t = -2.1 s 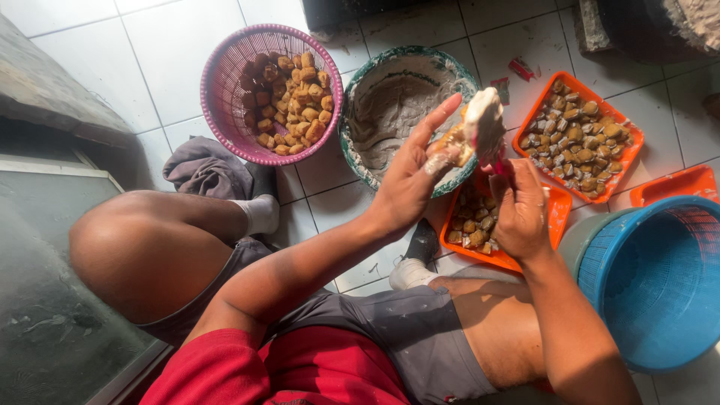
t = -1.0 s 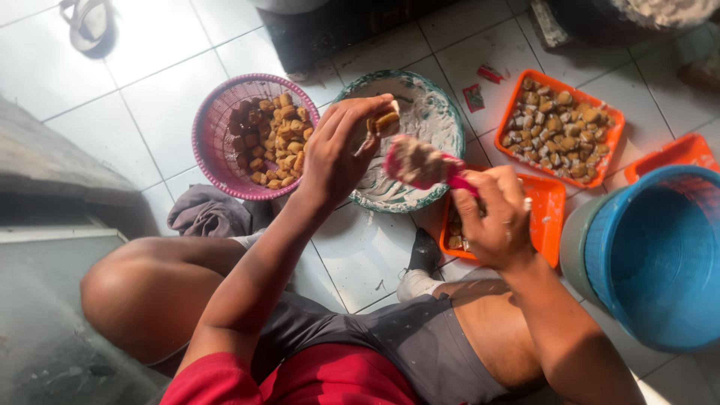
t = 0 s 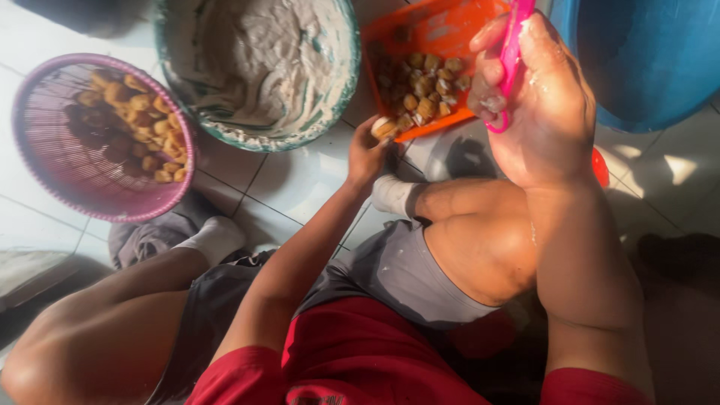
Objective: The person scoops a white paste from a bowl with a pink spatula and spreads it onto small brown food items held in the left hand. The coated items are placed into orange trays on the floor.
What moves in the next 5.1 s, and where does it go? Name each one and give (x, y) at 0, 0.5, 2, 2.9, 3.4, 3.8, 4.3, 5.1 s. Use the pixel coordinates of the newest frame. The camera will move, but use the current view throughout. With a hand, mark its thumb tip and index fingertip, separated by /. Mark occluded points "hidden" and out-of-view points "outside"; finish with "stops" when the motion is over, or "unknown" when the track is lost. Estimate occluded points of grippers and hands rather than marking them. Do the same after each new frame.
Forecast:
pink spatula: (519, 23) (440, 5) (279, 64) (287, 56) (295, 41) (291, 58) (306, 46) (522, 15)
small brown fried piece: hidden hidden hidden (247, 87) (283, 116) (192, 70) (218, 85) (358, 141)
left hand: (393, 131)/(379, 112) (349, 118)/(336, 83) (179, 131)/(163, 129) (249, 94)/(234, 95) (282, 120)/(295, 111) (195, 86)/(206, 63) (240, 127)/(204, 55) (367, 143)/(368, 144)
right hand: (538, 29)/(491, 53) (465, 28)/(438, 47) (301, 83)/(299, 80) (287, 113)/(299, 101) (293, 106)/(304, 94) (311, 83)/(301, 97) (327, 76)/(330, 61) (551, 4)/(502, 41)

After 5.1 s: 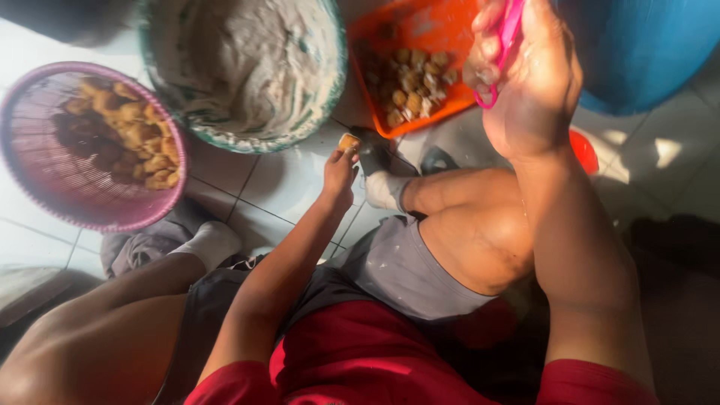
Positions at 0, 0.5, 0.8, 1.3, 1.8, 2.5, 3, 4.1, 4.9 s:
pink spatula: (513, 16) (505, 34) (343, 59) (273, 109) (273, 97) (307, 40) (317, 56) (292, 64) (301, 86)
small brown fried piece: hidden hidden hidden hidden hidden (268, 125) (286, 124) (197, 84) (175, 103)
left hand: (356, 144)/(357, 145) (379, 120)/(380, 106) (151, 128)/(146, 119) (134, 167)/(123, 166) (159, 157)/(145, 148) (286, 115)/(266, 117) (291, 121)/(297, 116) (235, 112)/(178, 56) (200, 110)/(152, 79)
right hand: (543, 5)/(494, 42) (531, 13)/(491, 41) (353, 83)/(351, 79) (293, 115)/(287, 109) (287, 109)/(289, 107) (287, 92)/(307, 86) (305, 105)/(312, 95) (315, 83)/(321, 67) (323, 95)/(312, 117)

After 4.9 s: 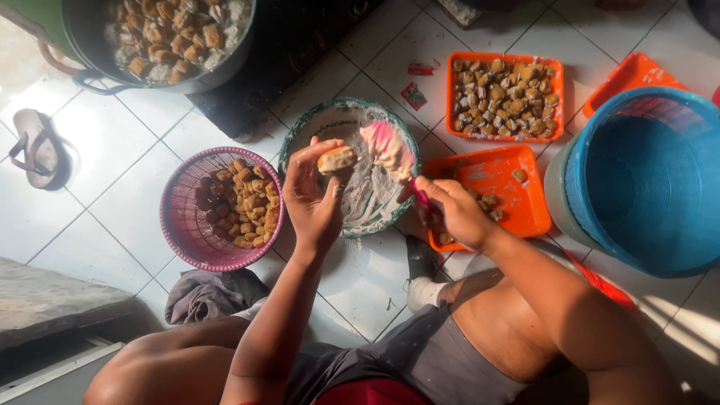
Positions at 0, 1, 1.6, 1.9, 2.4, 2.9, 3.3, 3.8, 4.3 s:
pink spatula: (403, 171) (526, 177) (402, 169) (369, 190) (333, 220) (328, 194) (372, 153) (402, 151) (393, 160)
small brown fried piece: (336, 160) (456, 235) hidden hidden hidden hidden hidden hidden hidden
small brown fried piece: hidden hidden hidden hidden hidden (236, 213) (346, 197) (377, 178) (368, 160)
left hand: (348, 167)/(331, 145) (462, 244)/(453, 225) (244, 238)/(218, 224) (252, 236)/(246, 232) (249, 244)/(242, 244) (243, 216)/(238, 212) (358, 192)/(342, 198) (368, 179)/(377, 179) (366, 167)/(370, 144)
right hand: (417, 178)/(404, 193) (550, 180)/(510, 198) (408, 191)/(401, 190) (375, 204)/(374, 202) (349, 225)/(341, 221) (342, 201)/(340, 206) (354, 187)/(361, 181) (391, 182)/(397, 177) (412, 179)/(399, 177)

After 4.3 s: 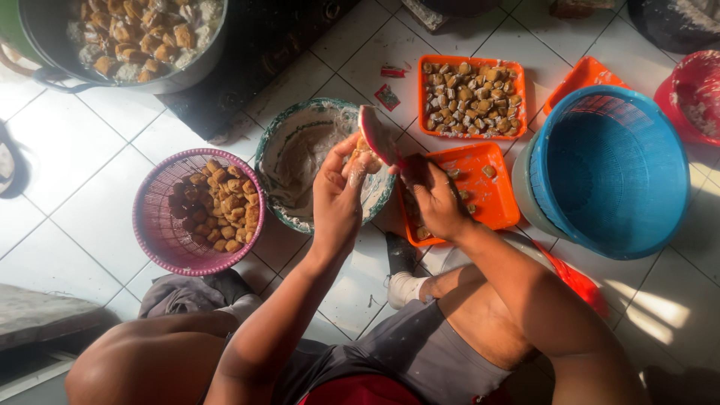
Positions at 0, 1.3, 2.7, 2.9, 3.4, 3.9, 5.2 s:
pink spatula: (389, 153) (397, 168) (352, 187) (331, 191) (324, 189) (358, 154) (348, 169)
small brown fried piece: (366, 153) (342, 155) hidden hidden hidden hidden hidden
small brown fried piece: hidden hidden hidden hidden (237, 215) (338, 186) (308, 184)
left hand: (364, 159)/(366, 137) (352, 170)/(344, 145) (239, 223)/(227, 217) (261, 213)/(247, 207) (245, 209)/(236, 207) (328, 192)/(336, 177) (317, 178)/(314, 172)
right hand: (408, 172)/(395, 170) (419, 179)/(408, 182) (370, 190)/(367, 187) (346, 197)/(342, 195) (332, 196)/(331, 196) (351, 191)/(354, 178) (369, 190)/(359, 196)

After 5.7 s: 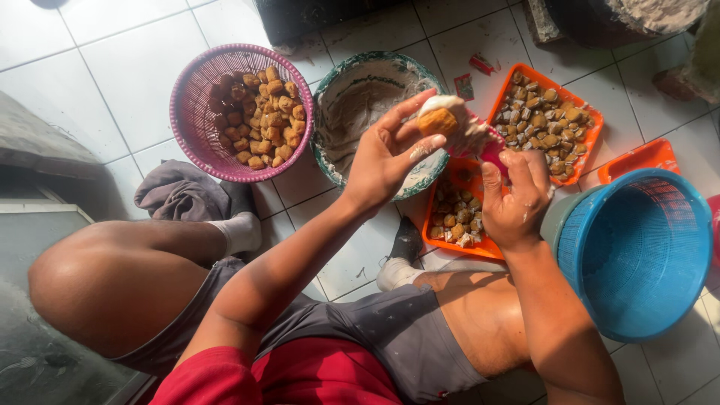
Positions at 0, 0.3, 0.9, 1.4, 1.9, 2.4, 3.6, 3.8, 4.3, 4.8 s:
pink spatula: (481, 141) (493, 137) (440, 172) (502, 169) (504, 177) (456, 147) (451, 179) (481, 189) (470, 189) (472, 192)
small brown fried piece: (438, 118) (417, 108) (421, 117) (423, 178) hidden hidden hidden hidden hidden hidden
left hand: (438, 148)/(434, 97) (415, 126)/(419, 93) (419, 137)/(426, 104) (432, 187)/(431, 179) (443, 193)/(445, 171) (265, 155)/(248, 137) (282, 157)/(275, 153) (273, 150)/(263, 143) (267, 148)/(258, 145) (268, 133)/(263, 129)
right hand: (486, 161)/(500, 156) (499, 158)/(509, 155) (451, 183)/(438, 198) (515, 189)/(484, 197) (519, 197)/(484, 209) (465, 167)/(460, 156) (462, 193)/(453, 188) (488, 209)/(482, 205) (477, 209)/(471, 203) (476, 211)/(472, 205)

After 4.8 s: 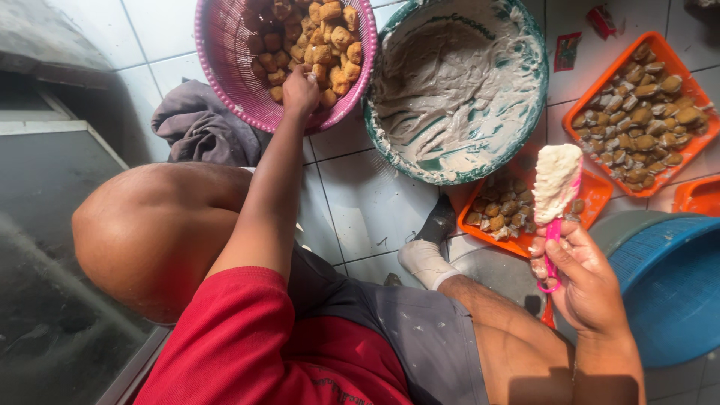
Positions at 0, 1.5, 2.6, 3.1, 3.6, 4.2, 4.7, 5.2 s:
pink spatula: (555, 216) (638, 185) (595, 165) (582, 155) (620, 169) (593, 181) outside outside
small brown fried piece: hidden (562, 214) (547, 162) (605, 137) (593, 135) (584, 127) (502, 149) hidden
left hand: (313, 71)/(308, 65) (557, 201)/(553, 209) (537, 156)/(532, 159) (586, 158)/(596, 131) (588, 169)/(602, 114) (579, 154)/(601, 115) (496, 164)/(500, 150) (490, 181)/(495, 162)
right hand: (553, 241)/(549, 231) (589, 212)/(587, 207) (555, 193)/(562, 182) (582, 198)/(557, 184) (618, 200)/(633, 193) (600, 219)/(590, 209) outside/(689, 237) outside/(682, 253)

